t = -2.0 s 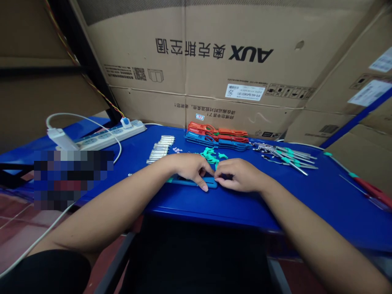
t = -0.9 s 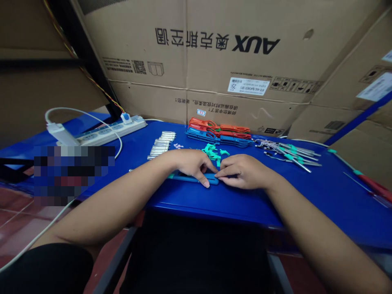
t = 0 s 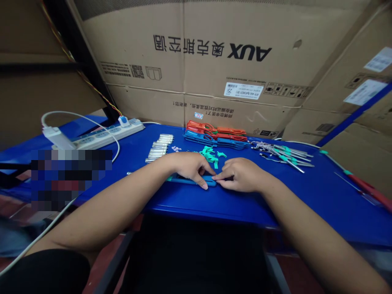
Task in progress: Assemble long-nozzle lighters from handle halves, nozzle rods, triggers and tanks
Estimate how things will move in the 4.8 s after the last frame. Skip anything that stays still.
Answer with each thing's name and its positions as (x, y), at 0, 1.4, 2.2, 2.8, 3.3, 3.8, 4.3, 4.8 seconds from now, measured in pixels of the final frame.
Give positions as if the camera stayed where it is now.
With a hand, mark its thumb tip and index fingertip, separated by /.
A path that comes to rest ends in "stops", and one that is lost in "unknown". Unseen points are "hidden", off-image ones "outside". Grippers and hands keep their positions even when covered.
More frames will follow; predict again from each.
small red-handled screwdriver: (359, 190) (359, 190) (287, 177) (227, 167) (224, 165) (220, 166) (216, 166) (217, 165)
left hand: (208, 191)/(216, 178) (207, 188)/(217, 176) (208, 191)/(218, 178) (208, 191)/(218, 178) (208, 191)/(218, 178) (208, 191)/(218, 178) (222, 184)/(229, 178) (225, 177)/(227, 180)
right hand: (220, 182)/(213, 181) (244, 175)/(238, 168) unknown

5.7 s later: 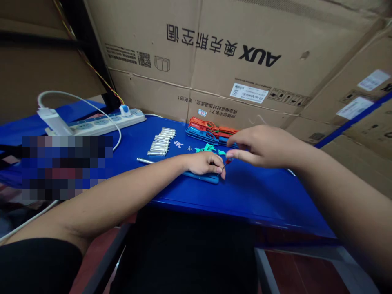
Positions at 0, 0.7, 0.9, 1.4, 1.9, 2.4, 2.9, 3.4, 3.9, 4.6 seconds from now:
blue long-nozzle lighter: (185, 174) (184, 174) (184, 172) (185, 175) (184, 174) (184, 174) (184, 174) (183, 171) (180, 170) (189, 164)
left hand: (225, 174)/(223, 180) (224, 175)/(224, 181) (220, 183)/(228, 181) (226, 179)/(228, 182) (216, 190)/(231, 177) (216, 189)/(229, 178) (216, 190)/(228, 176) (212, 189)/(217, 176) (199, 188)/(206, 171) (207, 169)/(203, 170)
right hand: (229, 153)/(234, 156) (230, 161)/(227, 160) (234, 160)/(233, 161) (221, 156)/(235, 157) (228, 158)/(233, 160) (229, 163)/(231, 163) (219, 162)/(233, 164) (225, 166)/(228, 165) (227, 164)/(231, 162) (219, 176)/(222, 168)

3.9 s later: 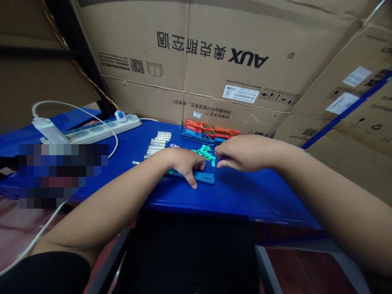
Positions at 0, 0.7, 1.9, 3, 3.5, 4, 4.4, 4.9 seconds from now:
blue long-nozzle lighter: (176, 172) (185, 166) (223, 122) hidden (341, 193) stops
small red-handled screwdriver: (219, 157) hidden (226, 177) (226, 177) (226, 177) (226, 177) (226, 177) (247, 176)
left hand: (196, 189)/(202, 172) (203, 170)/(199, 171) (218, 188)/(205, 187) (187, 105)/(183, 115) (185, 135)/(186, 134) (187, 135)/(187, 134) stops
right hand: (221, 164)/(226, 162) (215, 177)/(218, 169) (223, 141)/(216, 139) unknown

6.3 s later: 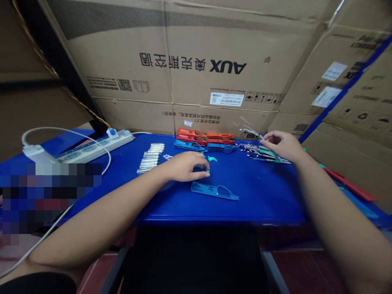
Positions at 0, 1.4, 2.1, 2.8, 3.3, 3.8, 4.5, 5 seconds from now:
blue handle half: (215, 191) (222, 195) (213, 191) (213, 191) (212, 192) (212, 192) (220, 194) (219, 195)
metal nozzle rod with wires and green collar: (265, 139) (249, 207) (238, 191) (238, 193) (239, 193) (239, 192) (243, 200) (241, 200)
left hand: (209, 176)/(209, 173) (208, 201)/(207, 198) (205, 186)/(208, 184) (202, 189)/(208, 186) (202, 189)/(210, 187) (203, 189)/(212, 187) (211, 199)/(215, 198) (210, 200)/(215, 201)
right hand: (258, 142)/(262, 141) (240, 211)/(237, 203) (218, 188)/(211, 188) (220, 189)/(211, 191) (220, 190)/(210, 191) (226, 194)/(218, 190) (229, 198)/(227, 200) (227, 201)/(220, 203)

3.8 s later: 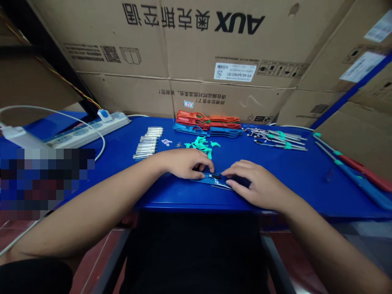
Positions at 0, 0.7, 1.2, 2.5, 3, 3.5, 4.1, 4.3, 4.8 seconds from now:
blue handle half: (214, 180) (222, 182) (222, 183) (219, 185) (220, 185) (222, 186) (224, 186) stops
metal nozzle rod with wires and green collar: (244, 180) (248, 189) (246, 190) (247, 189) (248, 189) (248, 190) (254, 192) (256, 192) (257, 191)
left hand: (205, 176)/(214, 174) (213, 188)/(218, 186) (212, 188)/(217, 189) (211, 193)/(216, 189) stops
right hand: (229, 183)/(220, 178) (233, 187)/(230, 189) (230, 190)/(223, 192) (224, 191)/(221, 194) (228, 195)/(223, 193) (237, 196)/(231, 190) (245, 191)/(233, 190) stops

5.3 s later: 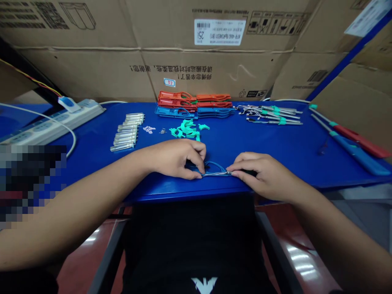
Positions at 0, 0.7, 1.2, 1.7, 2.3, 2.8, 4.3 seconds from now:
right hand: (235, 172)/(226, 174) (232, 167)/(224, 171) (228, 166)/(227, 171) (236, 181)/(229, 176) (233, 170)/(225, 173) (233, 175)/(226, 177) (225, 178)/(224, 180)

